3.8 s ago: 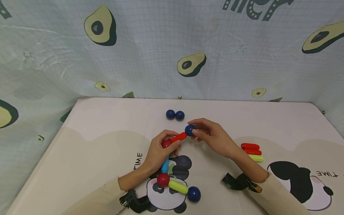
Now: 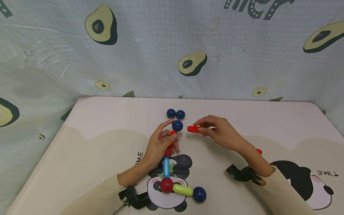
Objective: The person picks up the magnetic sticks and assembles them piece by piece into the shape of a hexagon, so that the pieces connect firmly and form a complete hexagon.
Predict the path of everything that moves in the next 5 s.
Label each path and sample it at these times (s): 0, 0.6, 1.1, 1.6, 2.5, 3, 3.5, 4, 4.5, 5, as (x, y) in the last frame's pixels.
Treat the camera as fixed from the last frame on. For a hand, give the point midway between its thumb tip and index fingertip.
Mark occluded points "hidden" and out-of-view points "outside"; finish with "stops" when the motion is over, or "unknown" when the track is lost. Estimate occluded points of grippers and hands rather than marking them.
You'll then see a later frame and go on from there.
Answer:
magnetic stick and ball assembly: (167, 168) (167, 168) (167, 175) (166, 178) stops
blue magnetic ball: (177, 125) (178, 126) (173, 130) (167, 132) stops
red magnetic stick: (195, 130) (191, 127) (186, 129) (181, 129) stops
blue magnetic ball: (181, 115) (181, 115) (181, 115) (181, 115) (181, 115) (181, 115) (180, 114) (186, 123) (197, 121) (195, 126)
right hand: (196, 128) (191, 127) (187, 127) (190, 129) (224, 129) (189, 121) (178, 118) (184, 122) (193, 123) (190, 128)

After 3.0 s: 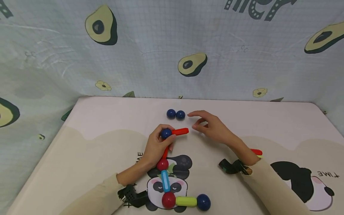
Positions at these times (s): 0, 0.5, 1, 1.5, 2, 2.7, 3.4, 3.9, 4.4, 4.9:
magnetic stick and ball assembly: (166, 180) (165, 181) (165, 181) (165, 181) (165, 181) (166, 186) stops
blue magnetic ball: (181, 115) (180, 115) (186, 124) (197, 122) (195, 127) (191, 130) (192, 132) (190, 129) stops
red magnetic stick: (256, 152) (256, 152) (256, 152) (256, 152) (256, 152) (256, 152) (256, 152) (256, 152) (250, 152) (249, 151)
right hand: (189, 122) (178, 119) (184, 123) (193, 123) (190, 129) (186, 132) (194, 132) (239, 141) (254, 150) (252, 149)

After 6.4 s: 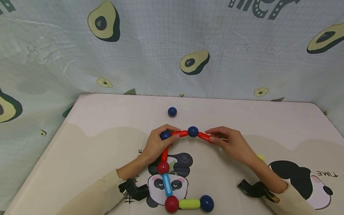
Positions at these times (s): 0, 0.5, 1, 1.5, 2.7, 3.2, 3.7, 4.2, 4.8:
magnetic stick and ball assembly: (167, 185) (165, 190) (162, 199) stops
blue magnetic ball: (166, 136) (157, 141) (144, 152) (145, 155) (142, 156) stops
red magnetic stick: (180, 134) (171, 137) (156, 145) (156, 148) (151, 146) stops
blue magnetic ball: (193, 131) (184, 132) (170, 136) (168, 135) (160, 132) stops
red magnetic stick: (206, 137) (197, 136) (182, 137) (182, 135) (174, 131) (173, 130) (173, 131) stops
blue magnetic ball: (172, 112) (172, 112) (172, 112) (172, 112) (172, 112) (173, 113) (181, 119) (190, 127) (185, 129)
left hand: (177, 134) (171, 129) (170, 136) (173, 137) (167, 131) stops
right hand: (206, 137) (197, 136) (184, 135) (188, 134) (179, 117) (170, 117) (176, 120) (185, 127) (181, 131)

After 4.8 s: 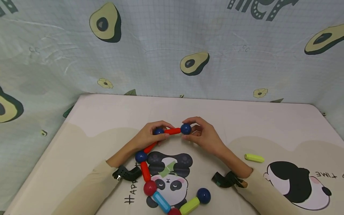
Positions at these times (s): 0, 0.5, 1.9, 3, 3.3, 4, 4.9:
red magnetic stick: (172, 131) (173, 133) (174, 135) (174, 135) (174, 135) (174, 136) (177, 143)
blue magnetic ball: (185, 129) (187, 132) (188, 135) (188, 135) (187, 135) (188, 136) (190, 149)
lime green magnetic stick: (254, 158) (254, 158) (255, 157) (219, 144) (209, 142) (200, 144) (199, 163)
left hand: (169, 132) (170, 133) (170, 135) (171, 135) (171, 135) (171, 135) (172, 143)
right hand: (182, 130) (184, 133) (252, 159) (217, 146) (209, 145) (199, 146) (195, 162)

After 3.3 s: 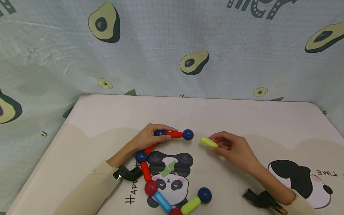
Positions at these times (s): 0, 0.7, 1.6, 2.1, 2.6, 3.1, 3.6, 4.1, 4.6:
magnetic stick and ball assembly: (162, 202) (162, 201) (162, 202) (164, 203) (165, 204) (191, 179) (201, 170) (204, 165) (209, 163)
blue magnetic ball: (141, 156) (141, 157) (141, 157) (140, 159) (141, 160) (149, 159) (156, 170) (162, 184) (169, 184)
red magnetic stick: (150, 148) (151, 148) (151, 151) (151, 154) (152, 155) (157, 149) (159, 159) (160, 169) (164, 168)
blue magnetic ball: (160, 134) (160, 134) (163, 137) (165, 142) (167, 143) (164, 132) (162, 138) (157, 152) (160, 155)
red magnetic stick: (174, 134) (175, 136) (177, 143) (179, 150) (180, 152) (179, 133) (174, 135) (168, 143) (169, 142)
blue magnetic ball: (188, 134) (188, 136) (190, 149) (191, 158) (193, 160) (192, 134) (185, 131) (177, 134) (176, 132)
lime green magnetic stick: (209, 142) (200, 144) (199, 163) (198, 174) (199, 176) (204, 143) (197, 135) (190, 133) (190, 132)
left hand: (171, 135) (171, 135) (173, 143) (174, 149) (176, 150) (175, 134) (170, 135) (165, 151) (165, 164)
right hand: (209, 145) (199, 145) (195, 162) (196, 174) (197, 177) (203, 144) (209, 150) (205, 161) (208, 160)

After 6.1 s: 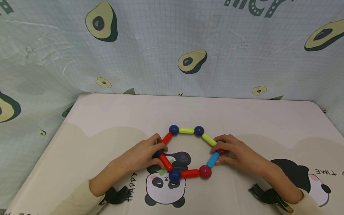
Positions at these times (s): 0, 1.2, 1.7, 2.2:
right hand: (211, 158) (211, 152) stops

